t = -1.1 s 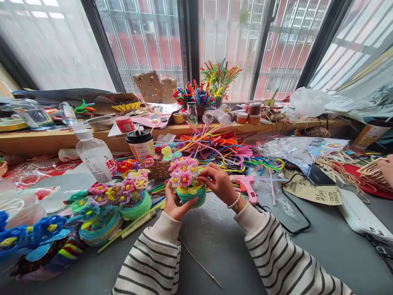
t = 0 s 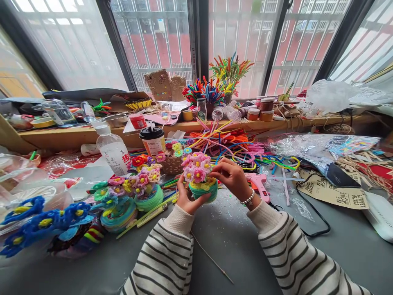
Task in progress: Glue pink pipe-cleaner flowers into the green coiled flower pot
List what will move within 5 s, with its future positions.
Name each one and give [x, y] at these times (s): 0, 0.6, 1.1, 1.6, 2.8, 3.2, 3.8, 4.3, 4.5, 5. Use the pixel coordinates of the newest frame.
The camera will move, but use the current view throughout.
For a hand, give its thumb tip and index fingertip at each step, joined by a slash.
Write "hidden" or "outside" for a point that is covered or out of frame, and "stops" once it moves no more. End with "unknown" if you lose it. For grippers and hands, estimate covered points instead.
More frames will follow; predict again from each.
green coiled pot with pink flowers: [201, 177] [195, 177] [196, 178] [198, 180] [205, 186] stops
left hand: [208, 192]/[186, 174] [207, 190]/[179, 174] [210, 193]/[178, 175] [210, 193]/[179, 175] [214, 197]/[186, 173] stops
right hand: [209, 174]/[211, 175] [209, 177]/[209, 176] [200, 183]/[201, 184] [198, 186]/[202, 185] [190, 174]/[194, 172] [188, 176]/[190, 176] [192, 176]/[190, 172] stops

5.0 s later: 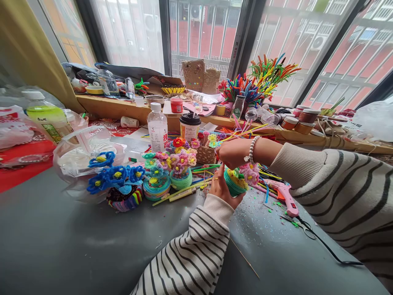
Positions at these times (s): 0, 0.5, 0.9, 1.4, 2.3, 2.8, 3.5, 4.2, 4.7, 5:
green coiled pot with pink flowers: [238, 179] [239, 176] [235, 172] [234, 172] [119, 218] [116, 231] [151, 215] [153, 213] [150, 217] [158, 208]
green pot with pink and yellow flowers: [181, 171] [181, 171] [181, 171] [181, 171] [181, 171] [181, 171] [181, 171] [195, 165] [197, 160] [200, 157]
light green pipe cleaner: [178, 193] [178, 193] [178, 193] [178, 193] [178, 193] [202, 187] [200, 215] [199, 221] stops
left hand: [242, 191]/[222, 164] [243, 192]/[223, 163] [243, 191]/[218, 163] [242, 195]/[216, 164] [138, 245]/[83, 217] [139, 249]/[82, 237] [165, 237]/[128, 222] [163, 237]/[126, 220] [160, 239]/[126, 222] [172, 230]/[137, 213]
right hand: [231, 166]/[228, 165] [232, 153]/[238, 156] [280, 190]/[274, 188] [280, 200]/[275, 193] [214, 209]/[212, 208] [182, 202]/[179, 204] [217, 185]/[212, 187] [190, 179]/[198, 166] [193, 173]/[200, 161] [201, 184]/[199, 175]

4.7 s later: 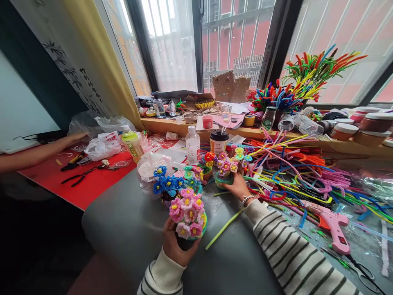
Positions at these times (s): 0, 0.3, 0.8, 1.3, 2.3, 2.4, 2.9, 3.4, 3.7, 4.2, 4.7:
green coiled pot with pink flowers: [189, 216] [194, 210] [204, 193] [216, 183] [213, 186] [213, 187] [211, 184] stops
light green pipe cleaner: [225, 227] [225, 227] [225, 227] [236, 243] [229, 233] stops
left hand: [196, 235]/[174, 216] [204, 230]/[181, 211] [214, 209]/[193, 195] [223, 198]/[206, 183] [187, 211]/[171, 206] [181, 209]/[160, 205] [178, 201]/[155, 193] [178, 199]/[154, 191] [176, 199]/[152, 192] [176, 199]/[151, 193] [169, 204]/[147, 195]
right hand: [222, 183]/[228, 172] [229, 195]/[227, 186] [229, 199]/[227, 199] [248, 211]/[245, 212] [221, 205]/[226, 193] [218, 203]/[225, 191] [215, 199]/[221, 190] [211, 198]/[220, 188] stops

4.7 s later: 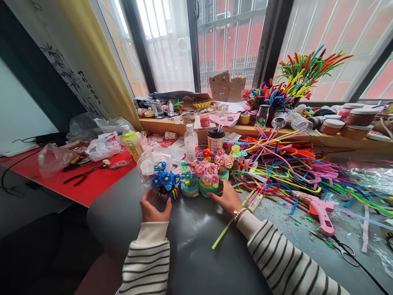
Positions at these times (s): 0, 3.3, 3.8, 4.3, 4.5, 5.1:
right hand: [210, 193]/[218, 182] [254, 201]/[252, 198] [259, 196]/[257, 197] [260, 198]/[258, 197] [264, 198]/[261, 198] [264, 200]/[261, 200]

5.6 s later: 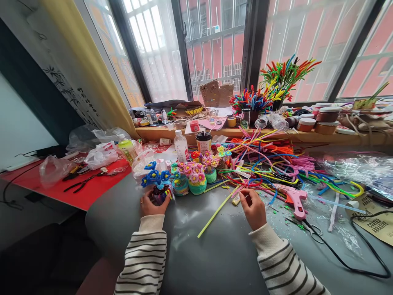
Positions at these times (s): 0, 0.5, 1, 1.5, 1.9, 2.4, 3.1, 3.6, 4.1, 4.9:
left hand: [169, 194]/[153, 190] [169, 195]/[153, 191] [192, 197]/[183, 191] [204, 185]/[188, 177] [201, 187]/[183, 177] [201, 190]/[185, 178] [200, 189]/[189, 178] [191, 186]/[190, 180] [203, 168]/[201, 161] [201, 170]/[202, 161]
right hand: [240, 193]/[240, 194] [240, 194]/[239, 195] [239, 194]/[239, 195] [239, 193]/[239, 195] [239, 193]/[238, 195] [238, 194]/[237, 196] [236, 196]/[235, 197] [235, 196]/[233, 197] [235, 196]/[233, 197] [258, 154]/[262, 151]

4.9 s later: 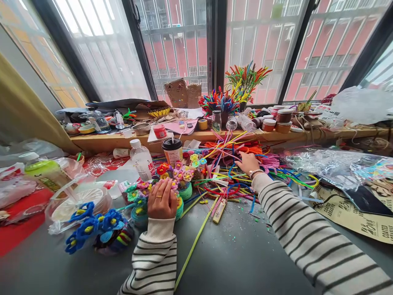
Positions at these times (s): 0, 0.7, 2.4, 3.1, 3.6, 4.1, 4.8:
pink pipe cleaner: hidden [270, 169] [272, 178] [267, 138] hidden hidden hidden
left hand: [172, 193]/[172, 180] [170, 193]/[171, 181] [220, 184]/[225, 190] [212, 183]/[216, 187] [211, 182]/[218, 189] [211, 183]/[217, 190] [211, 183]/[219, 192]
right hand: [234, 160]/[237, 156] [268, 161]/[263, 165] [264, 185]/[254, 183] [253, 132]/[248, 136] [275, 160]/[274, 160] [273, 164]/[273, 161] [270, 145]/[274, 147]

